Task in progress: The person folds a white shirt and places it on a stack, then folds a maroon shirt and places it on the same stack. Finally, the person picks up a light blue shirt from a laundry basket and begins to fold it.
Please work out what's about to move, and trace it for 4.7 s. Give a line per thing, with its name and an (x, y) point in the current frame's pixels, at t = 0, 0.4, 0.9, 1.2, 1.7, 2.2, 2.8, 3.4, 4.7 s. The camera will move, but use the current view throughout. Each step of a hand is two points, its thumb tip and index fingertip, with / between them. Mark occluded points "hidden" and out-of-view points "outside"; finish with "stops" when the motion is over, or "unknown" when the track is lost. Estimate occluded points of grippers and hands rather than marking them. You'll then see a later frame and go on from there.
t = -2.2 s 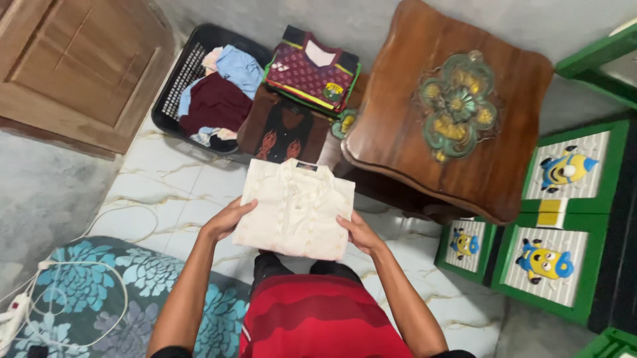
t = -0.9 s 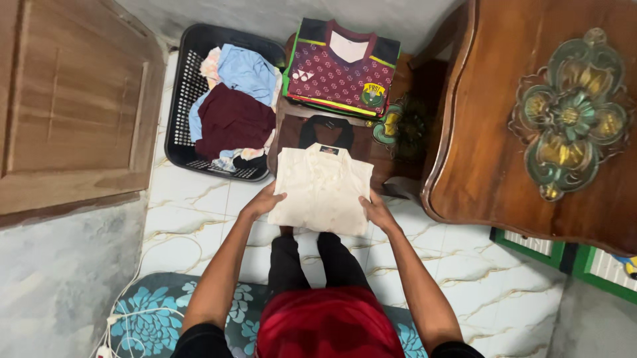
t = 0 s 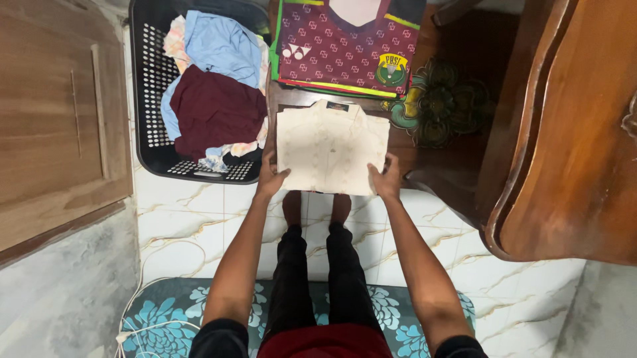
left hand: (289, 171)/(273, 150) (285, 172)/(277, 158) (310, 172)/(301, 150) (324, 168)/(316, 136) (325, 188)/(310, 162) (317, 190)/(305, 161) (288, 185)/(282, 182) (283, 187)/(279, 182) (283, 136)/(277, 131)
right hand: (369, 164)/(384, 153) (374, 179)/(381, 168) (362, 172)/(376, 151) (341, 164)/(358, 132) (326, 176)/(326, 149) (343, 178)/(356, 150) (367, 189)/(377, 196) (378, 194)/(379, 194) (378, 139)/(388, 134)

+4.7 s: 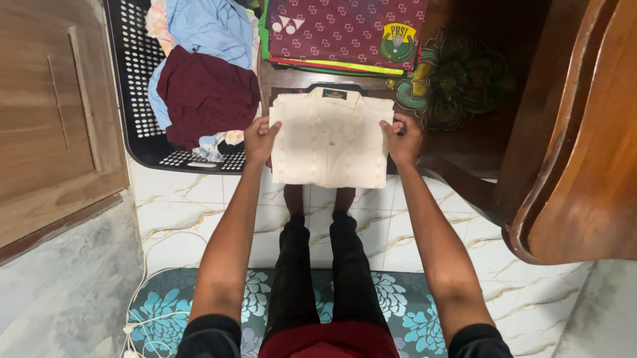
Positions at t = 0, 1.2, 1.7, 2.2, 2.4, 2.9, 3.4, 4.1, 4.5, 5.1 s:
maroon button-up shirt: (207, 95) (207, 95) (207, 95) (207, 95) (207, 95) (207, 95) (204, 99) (173, 105) (109, 121) (12, 205)
left hand: (280, 123)/(274, 118) (291, 187)/(280, 167) (306, 205)/(303, 183) (251, 206)/(249, 199) (234, 193)/(234, 189) (211, 150)/(206, 141) (202, 135)/(201, 113) (186, 137)/(188, 133) (116, 116)/(134, 121) (32, 128)/(81, 110)
right hand: (384, 124)/(394, 117) (361, 178)/(363, 157) (349, 196)/(343, 177) (270, 201)/(262, 187) (253, 188)/(250, 169) (248, 145)/(253, 125) (238, 130)/(246, 99) (190, 175)/(192, 162) (131, 203)/(137, 182) (106, 291)/(95, 255)

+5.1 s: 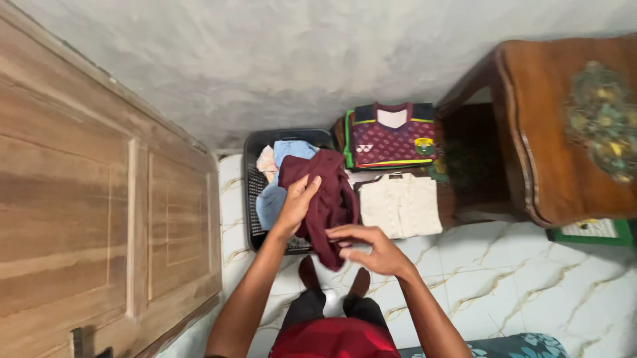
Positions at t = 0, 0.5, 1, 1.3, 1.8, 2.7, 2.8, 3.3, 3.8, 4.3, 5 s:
maroon button-up shirt: (324, 202) (430, 288) (564, 318) (606, 281) (614, 236) outside outside outside outside outside outside
left hand: (319, 179)/(329, 174) (468, 247)/(476, 239) (521, 325)/(519, 285) (535, 271)/(529, 265) (612, 239)/(605, 188) outside/(622, 172) outside outside outside/(627, 79) (595, 143)/(556, 120) (562, 111)/(556, 106)
right hand: (347, 246)/(340, 231) (454, 253)/(453, 219) (604, 275)/(604, 279) outside outside outside outside outside outside outside outside

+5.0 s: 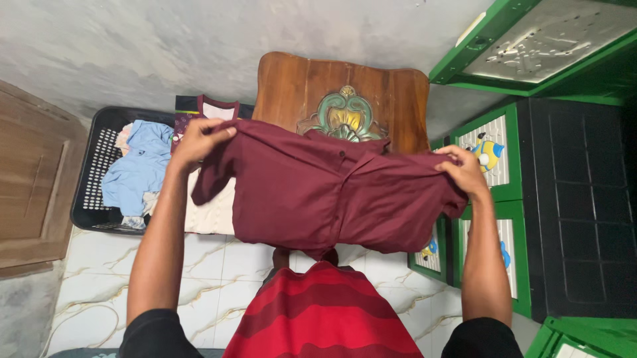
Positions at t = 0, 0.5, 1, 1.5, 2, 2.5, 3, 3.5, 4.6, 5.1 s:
maroon button-up shirt: (333, 189) (337, 188) (342, 189) (339, 177) (335, 175) (336, 177) stops
left hand: (231, 134)/(234, 129) (273, 127)/(262, 119) (322, 146)/(314, 138) (324, 117)/(320, 109) (326, 157)/(320, 126) (331, 166)/(325, 157) (332, 159)/(327, 155) stops
right hand: (437, 164)/(438, 154) (412, 142)/(421, 138) (374, 144)/(389, 135) (377, 128)/(386, 122) (351, 156)/(349, 136) (347, 158)/(363, 167) (345, 161)/(347, 159) (346, 159)/(348, 157) (345, 164)/(342, 158) (342, 165)/(339, 158)

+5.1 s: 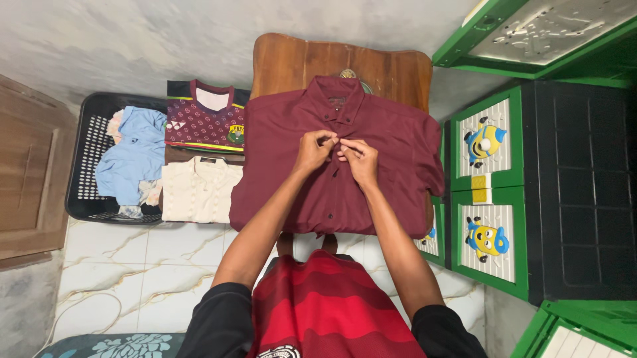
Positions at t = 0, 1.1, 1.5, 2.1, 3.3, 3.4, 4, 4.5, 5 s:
left hand: (335, 139)/(334, 136) (331, 142)/(332, 140) (336, 152)/(338, 144) (336, 128)/(334, 125) (336, 125)/(339, 121) (337, 125)/(339, 121) (339, 122)/(338, 119) (335, 120)/(335, 120) (334, 124)/(334, 117)
right hand: (344, 148)/(342, 141) (345, 141)/(348, 140) (333, 129)/(343, 133) (345, 135)/(346, 136) (347, 130)/(346, 127) (346, 130)/(346, 127) (348, 136)/(343, 125) (343, 131)/(342, 126) (342, 128)/(341, 128)

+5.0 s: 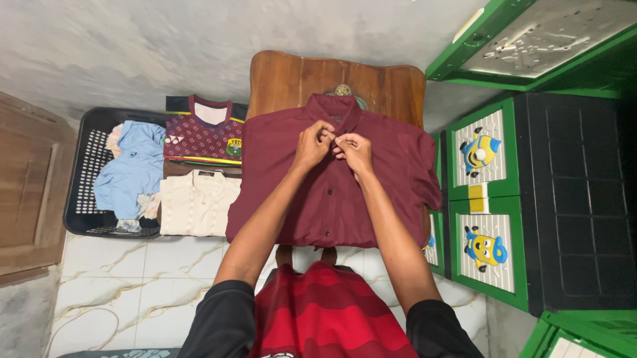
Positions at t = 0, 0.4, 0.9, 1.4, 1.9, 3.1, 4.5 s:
left hand: (330, 136)/(330, 129) (331, 136)/(327, 134) (291, 132)/(285, 111) (292, 130)/(285, 107) (292, 129)/(284, 106) (335, 168)/(330, 145) (306, 129)/(290, 100)
right hand: (339, 139)/(338, 139) (337, 142)/(340, 140) (411, 142)/(422, 130) (442, 161)/(445, 157) (479, 132)/(491, 126) (337, 122)/(342, 110) (313, 92)/(318, 86)

